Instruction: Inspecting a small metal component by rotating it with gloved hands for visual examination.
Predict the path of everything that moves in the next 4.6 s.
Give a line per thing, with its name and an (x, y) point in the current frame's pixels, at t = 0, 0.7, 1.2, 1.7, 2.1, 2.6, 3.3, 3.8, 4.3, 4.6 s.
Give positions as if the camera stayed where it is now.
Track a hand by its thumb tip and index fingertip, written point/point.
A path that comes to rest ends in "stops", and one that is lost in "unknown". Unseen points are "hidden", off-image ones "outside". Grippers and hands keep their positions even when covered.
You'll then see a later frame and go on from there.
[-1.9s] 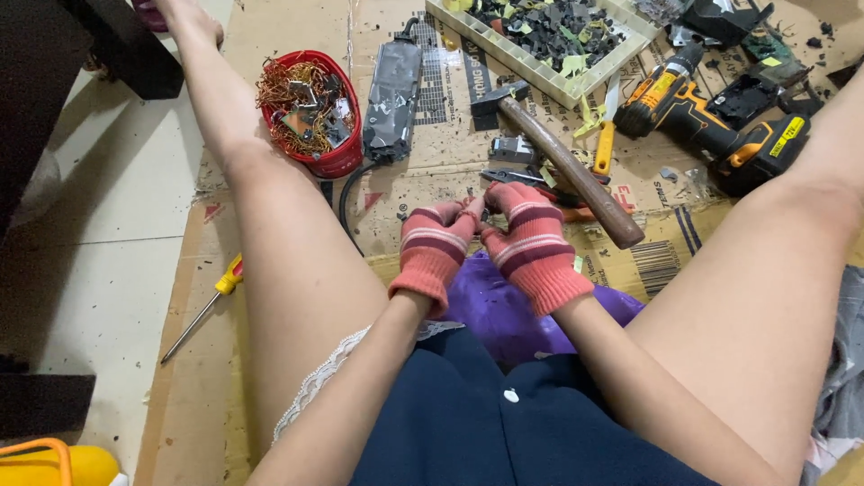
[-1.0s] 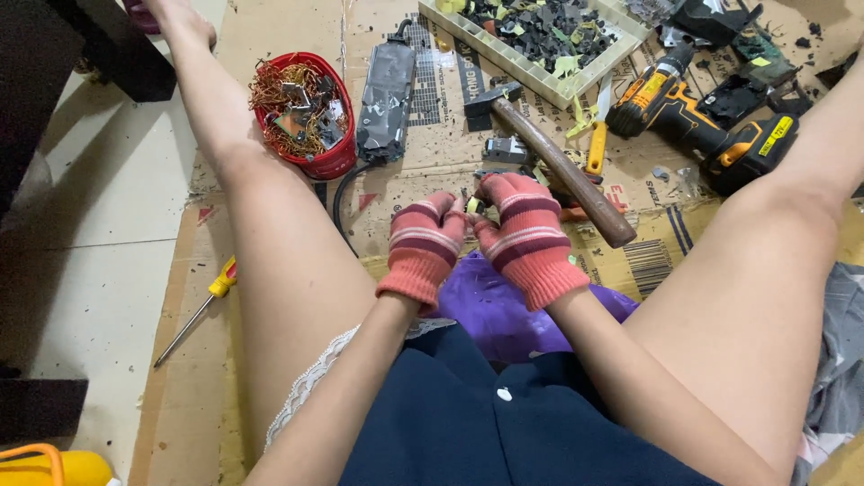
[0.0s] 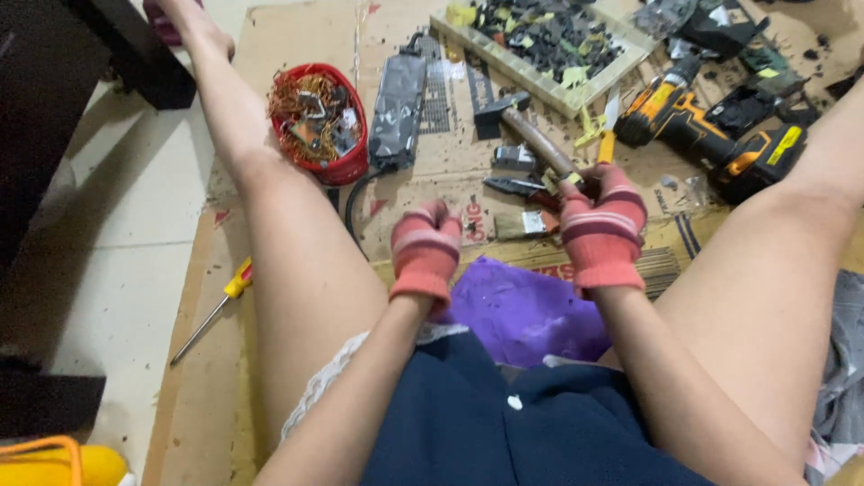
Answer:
small black component with yellow tape: (578, 182) (484, 220) (485, 225) (483, 201) (480, 196) (483, 201) (474, 201) (479, 212) stops
left hand: (462, 218)/(464, 222) (475, 202)/(483, 240) (479, 183)/(498, 235) (476, 201)/(490, 206) (480, 199)/(485, 196) (486, 207)/(483, 197) (470, 198)/(485, 207) (482, 211)/(484, 204) stops
right hand: (561, 184)/(574, 178) (484, 228)/(484, 203) (497, 233)/(486, 214) (500, 199)/(507, 185) (492, 207)/(500, 205) (487, 209)/(489, 211) (487, 205)/(478, 213) (488, 216)/(479, 222) stops

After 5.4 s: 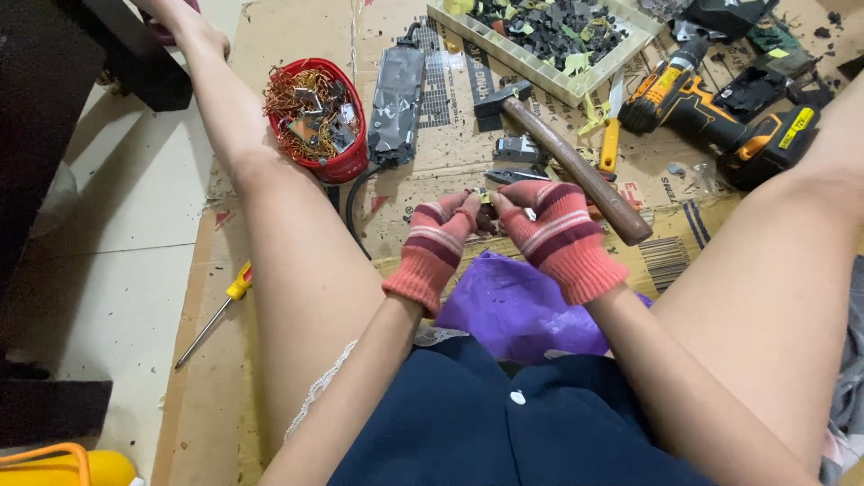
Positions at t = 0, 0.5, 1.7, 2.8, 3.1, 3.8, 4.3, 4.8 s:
left hand: (480, 194)/(490, 197) (481, 190)/(478, 191) (480, 217)/(482, 229) (473, 188)/(484, 196) (482, 195)/(478, 196) (484, 200)/(481, 197) (481, 197)/(480, 188) (483, 217)/(484, 200)
right hand: (492, 203)/(488, 204) (490, 203)/(494, 201) (488, 222)/(497, 220) (492, 198)/(479, 199) (490, 207)/(473, 202) (498, 205)/(488, 203) (491, 199)/(486, 207) (481, 225)/(489, 216)

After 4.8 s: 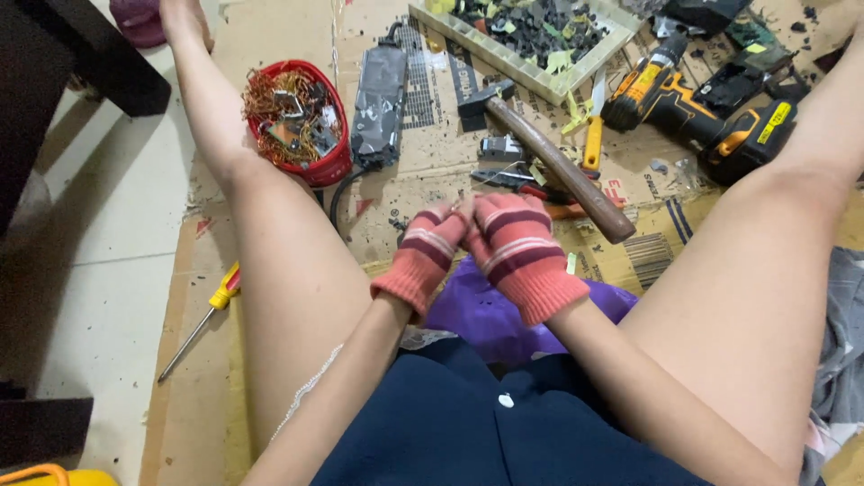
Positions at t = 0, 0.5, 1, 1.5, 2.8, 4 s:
small black component with yellow tape: (468, 212) (468, 213) (463, 221) (465, 230) (458, 235) (465, 228)
left hand: (468, 220)/(469, 202) (462, 217)/(470, 208) (454, 228)/(474, 222) (453, 227)/(465, 227) (458, 240)/(456, 240) (463, 235)/(463, 238)
right hand: (466, 229)/(474, 219) (468, 221)/(467, 206) (473, 241)/(475, 226) (476, 252)/(485, 247) (461, 266)/(472, 250) (468, 241)/(468, 234)

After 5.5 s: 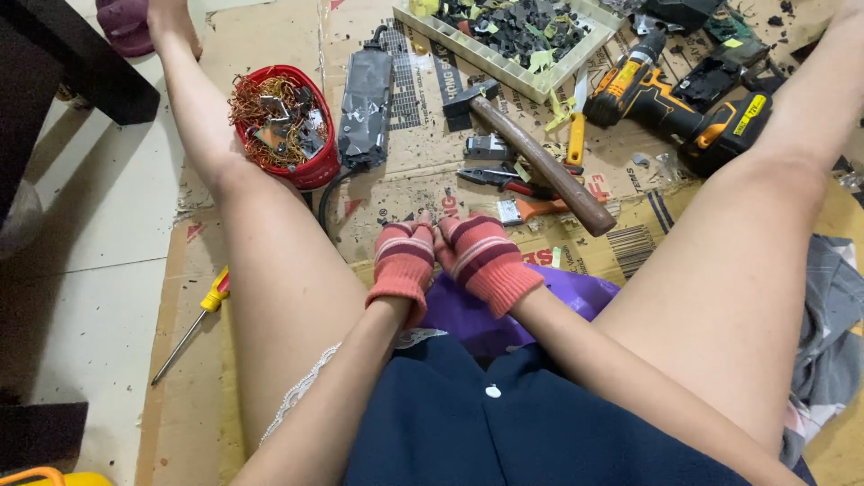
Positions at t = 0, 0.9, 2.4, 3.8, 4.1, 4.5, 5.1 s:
small black component with yellow tape: (435, 227) (445, 220) (448, 228) (450, 222) stops
left hand: (435, 217)/(434, 227) (459, 213)/(446, 216) (453, 227)/(443, 228) (456, 202)/(450, 214) (456, 203)/(454, 220) (464, 216)/(456, 221) (461, 217)/(456, 221)
right hand: (433, 245)/(448, 239) (447, 232)/(452, 224) (452, 229)/(448, 223) (451, 222)/(455, 217) (461, 225)/(462, 225) (457, 242)/(464, 221) (455, 235)/(463, 224)

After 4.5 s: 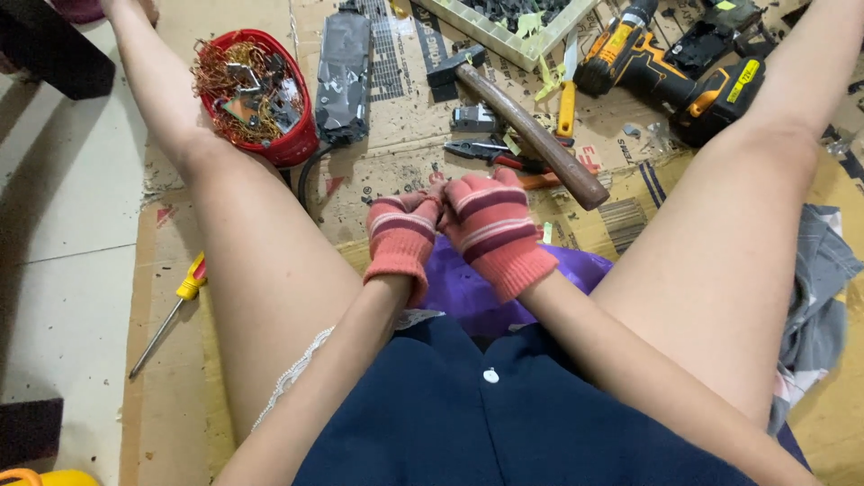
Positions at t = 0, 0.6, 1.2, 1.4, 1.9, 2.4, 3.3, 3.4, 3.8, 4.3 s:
small black component with yellow tape: (443, 200) (442, 198) (441, 196) (443, 201) (440, 198) (450, 210) (439, 194) (433, 187) (429, 182) (445, 183)
left hand: (452, 192)/(444, 198) (450, 193)/(444, 197) (443, 192)/(437, 194) (443, 194)/(436, 195) (444, 191)/(436, 193) (456, 191)/(442, 195) (440, 175)/(442, 195) (434, 168)/(439, 188) (418, 172)/(439, 176) (430, 170)/(436, 201)
right hand: (445, 219)/(452, 198) (443, 212)/(451, 201) (445, 205)/(445, 201) (448, 203)/(447, 196) (442, 204)/(440, 199) (451, 212)/(450, 207) (464, 192)/(463, 187) (469, 193)/(469, 185) (454, 181)/(454, 172) (458, 181)/(451, 175)

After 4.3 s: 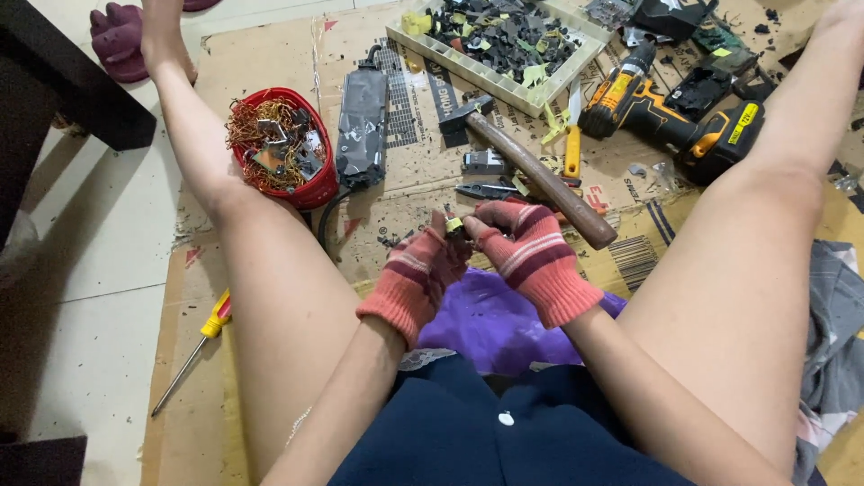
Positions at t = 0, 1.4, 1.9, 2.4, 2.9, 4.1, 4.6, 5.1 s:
small black component with yellow tape: (455, 225) (438, 233) (442, 237) (445, 244) (453, 243) (471, 253) (469, 251) (449, 245)
left hand: (441, 213)/(447, 242) (429, 222)/(434, 226) (441, 225)/(448, 237) (438, 232)/(448, 240) (444, 232)/(453, 235) (466, 241)/(469, 242) (462, 243)/(465, 244) (449, 241)/(449, 244)
right hand: (467, 225)/(461, 219) (448, 227)/(438, 228) (450, 238)/(443, 232) (451, 237)/(445, 229) (462, 237)/(455, 232) (472, 250)/(472, 235) (475, 242)/(475, 228) (446, 240)/(441, 227)

